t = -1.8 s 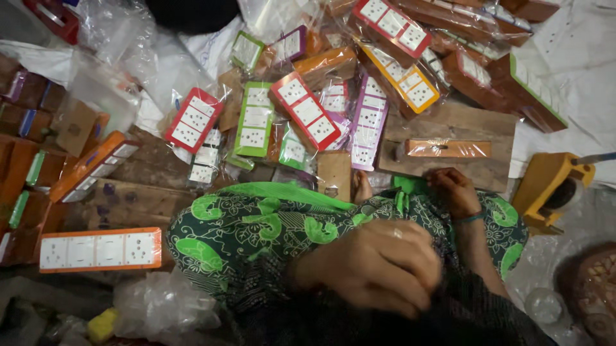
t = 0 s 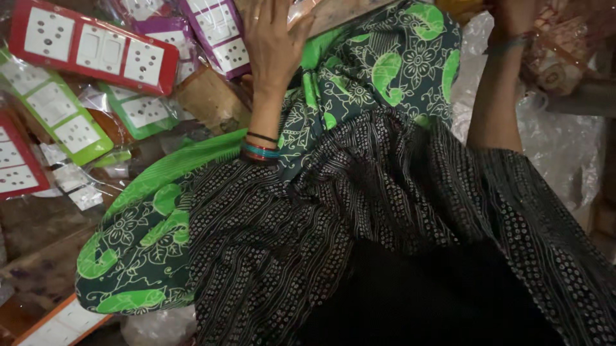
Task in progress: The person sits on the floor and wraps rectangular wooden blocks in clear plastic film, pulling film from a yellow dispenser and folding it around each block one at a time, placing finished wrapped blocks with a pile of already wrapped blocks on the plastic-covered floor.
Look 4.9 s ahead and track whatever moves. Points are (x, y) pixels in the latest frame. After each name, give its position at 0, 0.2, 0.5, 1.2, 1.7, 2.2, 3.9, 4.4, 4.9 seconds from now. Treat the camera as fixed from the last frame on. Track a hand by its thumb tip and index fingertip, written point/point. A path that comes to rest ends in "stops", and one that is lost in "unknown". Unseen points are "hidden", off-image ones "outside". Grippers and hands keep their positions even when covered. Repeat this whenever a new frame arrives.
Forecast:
red-faced wooden switch block in clear plastic: (298, 8) outside outside (314, 1) (307, 0) outside outside stops
left hand: (313, 16)/outside (325, 12)/outside (324, 7)/outside (327, 4)/outside (319, 12)/outside (305, 2)/outside (316, 6)/outside (318, 8)/outside (312, 21)/outside

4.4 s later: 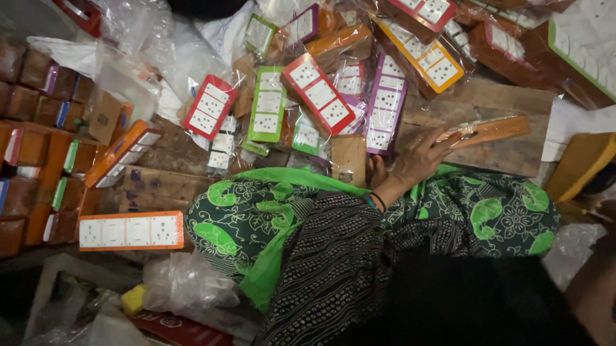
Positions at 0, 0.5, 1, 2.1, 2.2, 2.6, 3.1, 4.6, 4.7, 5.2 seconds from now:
red-faced wooden switch block in clear plastic: (484, 132) (476, 136) (460, 144) (481, 131) (479, 130) (477, 138) (438, 152) (432, 154) (433, 155) (436, 158)
left hand: (455, 148)/(469, 127) (445, 154)/(458, 134) (435, 159)/(446, 141) (450, 145)/(463, 129) (452, 144)/(462, 127) (440, 155)/(442, 136) (428, 163)/(420, 135) (426, 157)/(420, 133) (426, 157)/(420, 134) (427, 158)/(432, 141)
right hand: (592, 213)/(595, 205) (583, 217)/(576, 221) (553, 197)/(554, 190) (459, 149)/(472, 150) (455, 149)/(466, 148) (449, 162)/(455, 154) outside (464, 171)/(463, 170) (457, 168)/(457, 168) (436, 156)/(450, 153)

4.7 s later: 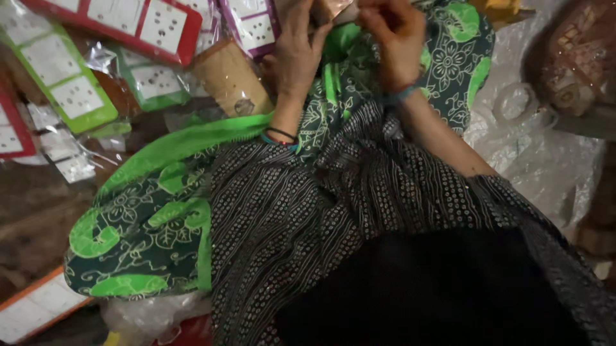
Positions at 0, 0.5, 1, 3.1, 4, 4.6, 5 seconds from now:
red-faced wooden switch block in clear plastic: (337, 7) (342, 7) outside (41, 162) stops
lime-green-faced wooden switch block in clear plastic: (58, 69) (58, 69) (58, 69) (58, 69) (58, 69) (45, 25) outside
left hand: (330, 18)/outside (331, 18)/outside (347, 4)/outside (60, 308)/outside (136, 13)/outside (99, 23)/outside outside
right hand: (371, 16)/(370, 16) (341, 9)/outside outside outside (358, 9)/(354, 10) (348, 8)/(341, 12) (346, 8)/(340, 11)

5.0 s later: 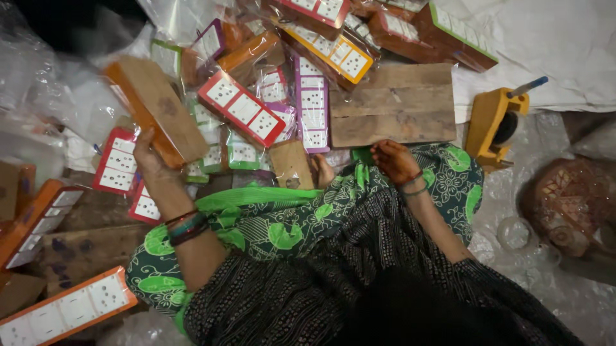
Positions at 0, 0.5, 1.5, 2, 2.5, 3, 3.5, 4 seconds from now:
lime-green-faced wooden switch block in clear plastic: (156, 111) (283, 151) (364, 182) (373, 185) (422, 141) (417, 157) (413, 159) (382, 112)
left hand: (150, 129)/(156, 110) (277, 165)/(290, 135) (388, 193)/(355, 123) (393, 205)/(382, 132) (383, 158)/(380, 144) (367, 146)/(366, 127) (374, 151)/(371, 144) (353, 112)/(356, 106)
right hand: (381, 142)/(377, 143) (384, 138)/(380, 141) (436, 137)/(430, 108) (426, 156)/(425, 126) (507, 108)/(514, 107) (538, 138)/(538, 139) (494, 124)/(497, 129) (453, 107)/(458, 104)

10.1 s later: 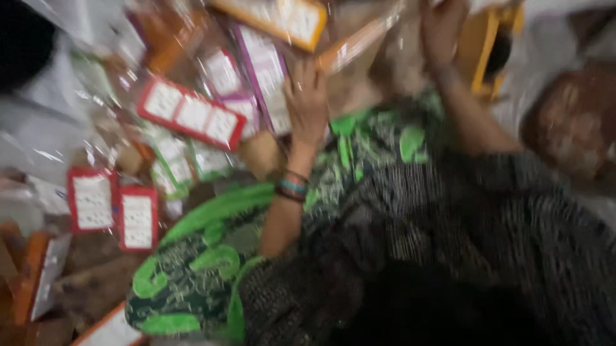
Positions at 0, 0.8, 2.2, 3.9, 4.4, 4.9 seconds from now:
lime-green-faced wooden switch block in clear plastic: (346, 50) (344, 44) hidden (352, 42) (335, 62) (337, 78)
left hand: (319, 86)/(317, 67) (345, 83)/(326, 65) (307, 101)/(312, 85) (319, 89)/(320, 74) (322, 83)/(312, 54) (314, 78)/(312, 63)
right hand: (420, 1)/outside (487, 38)/(495, 21) (493, 106)/(493, 112) (336, 91)/(325, 61) (362, 55)/(348, 29) (539, 55)/(551, 49)

